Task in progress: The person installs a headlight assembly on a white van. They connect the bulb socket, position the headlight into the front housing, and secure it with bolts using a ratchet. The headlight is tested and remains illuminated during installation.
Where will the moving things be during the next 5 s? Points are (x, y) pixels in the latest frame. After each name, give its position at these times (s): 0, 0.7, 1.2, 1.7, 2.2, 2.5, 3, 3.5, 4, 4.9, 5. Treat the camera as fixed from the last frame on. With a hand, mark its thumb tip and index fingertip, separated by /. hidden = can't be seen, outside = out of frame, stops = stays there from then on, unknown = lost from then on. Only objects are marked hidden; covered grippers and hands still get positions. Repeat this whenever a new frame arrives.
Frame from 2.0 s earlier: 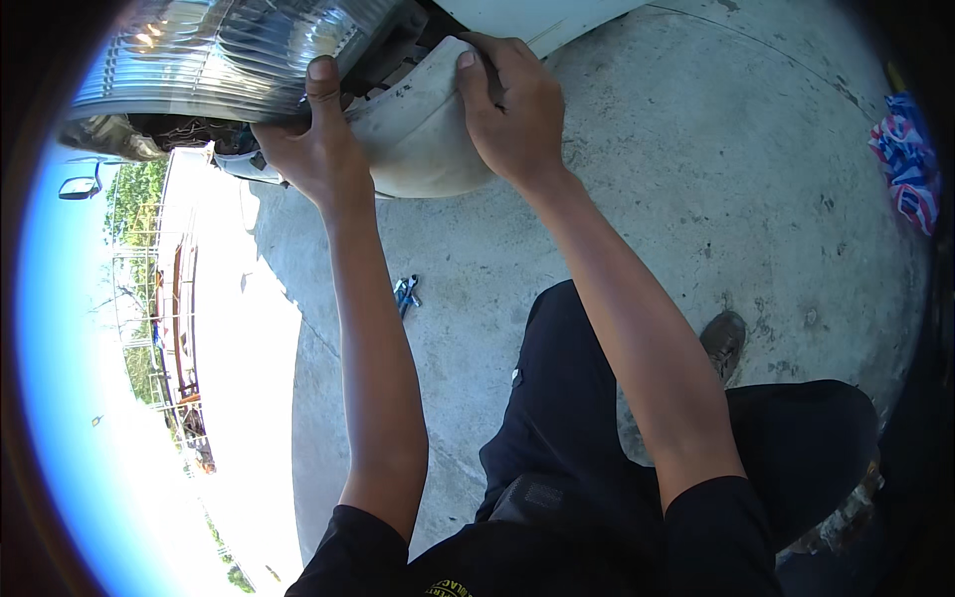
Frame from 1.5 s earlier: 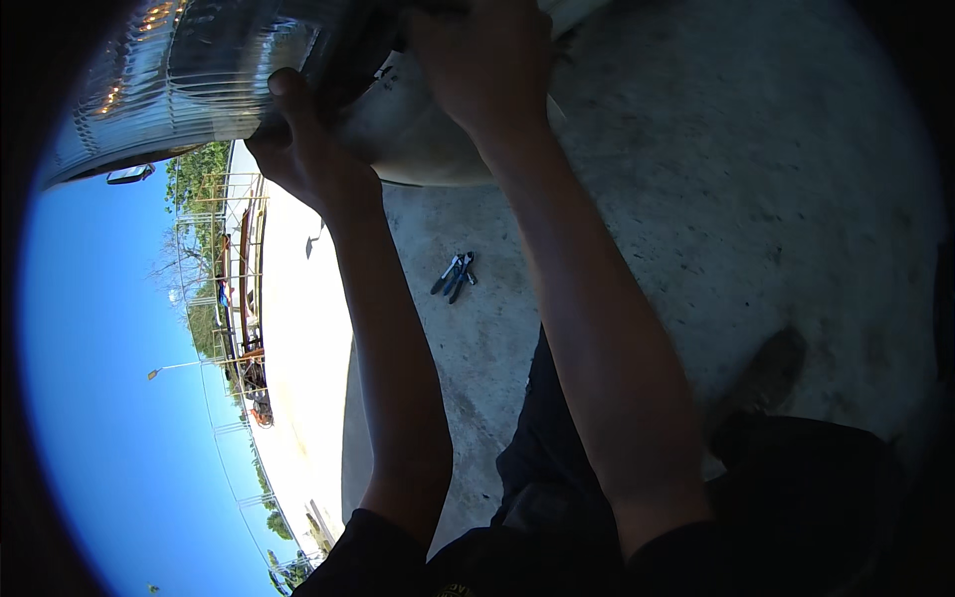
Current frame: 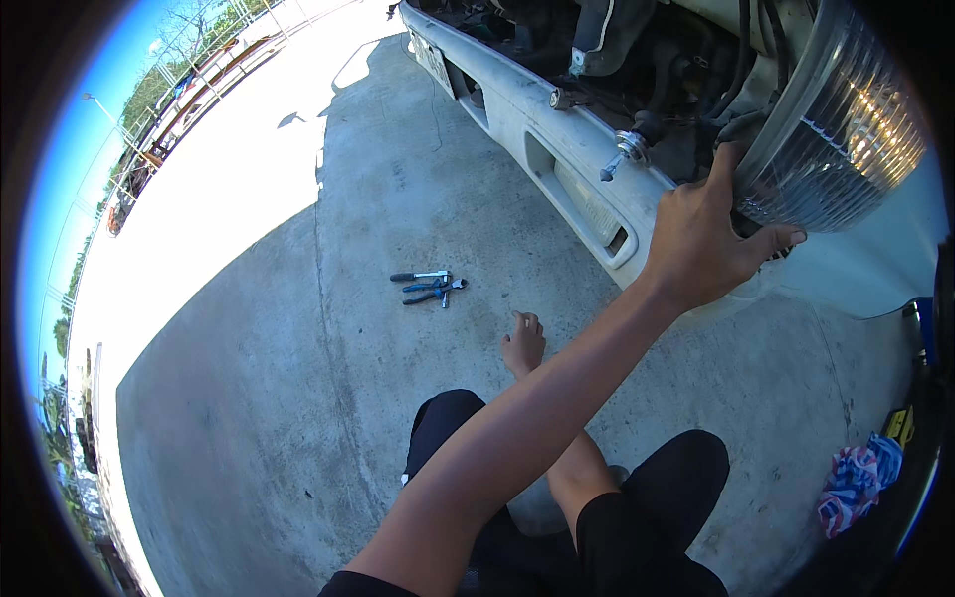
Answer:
clear ribbed headlight assembly: (839, 127) (803, 200) (853, 128) (784, 66) (778, 79) (822, 86) (873, 155) (919, 295) (921, 309) (911, 219) (901, 201)
small metal bolt with washer: hidden hidden hidden hidden hidden hidden hidden hidden hidden (495, 43) (638, 103)
left hand: (795, 244)/(736, 153) (783, 267)/(741, 170) (787, 253)/(725, 175) (758, 231)/(710, 167) (718, 252)/(675, 180) (539, 219)/(521, 202) (473, 55)/(458, 39) (473, 37)/(478, 33) (496, 35)/(482, 36) (483, 40)/(492, 40) (626, 93)/(636, 92)
right hand: (507, 344)/(522, 319) (460, 307)/(451, 297) (512, 368)/(511, 359) (761, 284)/(807, 283) (751, 236)/(828, 233) (761, 228)/(832, 229) (777, 251)/(844, 240) (804, 320)/(858, 295) (800, 306)/(857, 282) (785, 255)/(850, 251) (773, 257)/(846, 252)

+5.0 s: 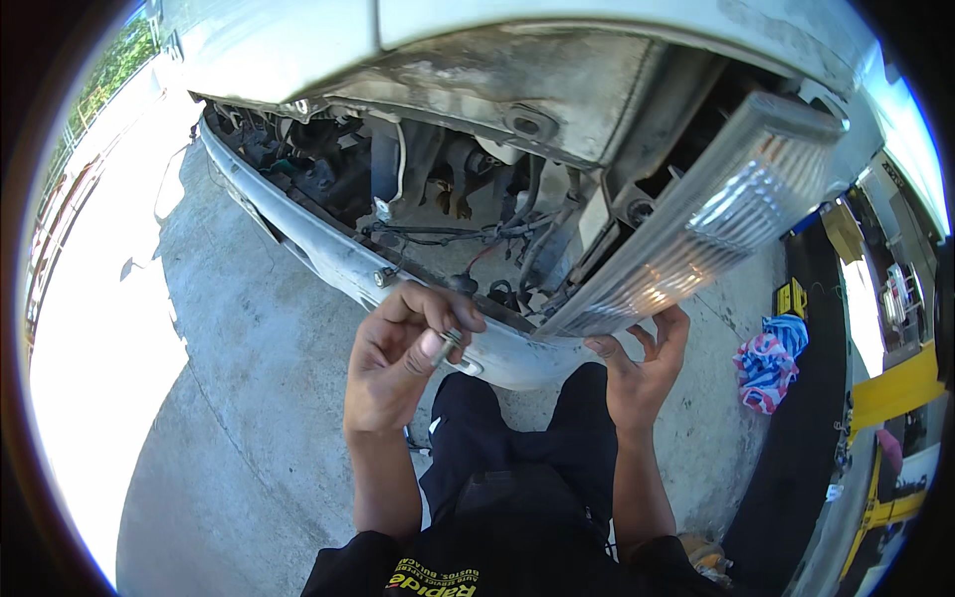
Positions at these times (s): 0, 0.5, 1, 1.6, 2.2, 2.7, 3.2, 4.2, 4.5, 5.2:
clear ribbed headlight assembly: (709, 231) (583, 155) (666, 226) (636, 266) (617, 239) (626, 238) (628, 232) (633, 258) (627, 252) (623, 253)
small metal bolt with washer: (446, 345) (662, 356) (657, 355) (592, 326) hidden hidden hidden hidden hidden hidden
left hand: (435, 344)/(441, 328) (663, 354)/(655, 345) (647, 342)/(642, 317) (650, 295)/(638, 225) (631, 272)/(629, 208) (613, 263)/(653, 233) (634, 271)/(630, 209) (647, 275)/(659, 231) (648, 285)/(636, 215) (643, 289)/(636, 217)
right hand: (587, 336)/(656, 291) (611, 330)/(641, 291) (670, 361)/(684, 343) (590, 335)/(595, 319) (591, 316)/(593, 315) (550, 303)/(554, 303) (541, 297)/(550, 293) (572, 302)/(579, 301) (565, 304)/(568, 307) (563, 306)/(572, 300)

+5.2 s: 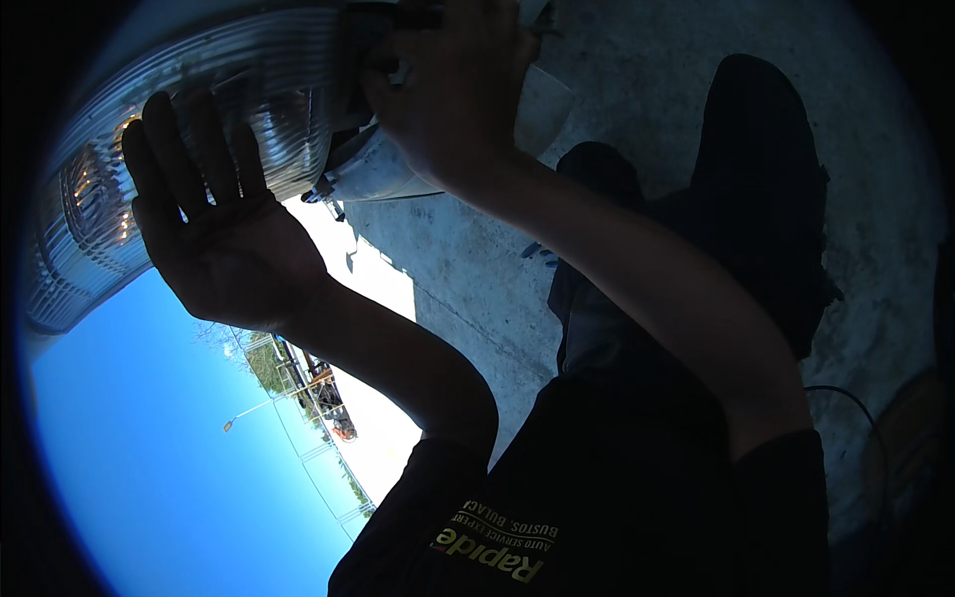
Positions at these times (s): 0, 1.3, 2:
left hand: (144, 220)/(145, 136) (143, 230)/(147, 136) (130, 230)/(135, 119)

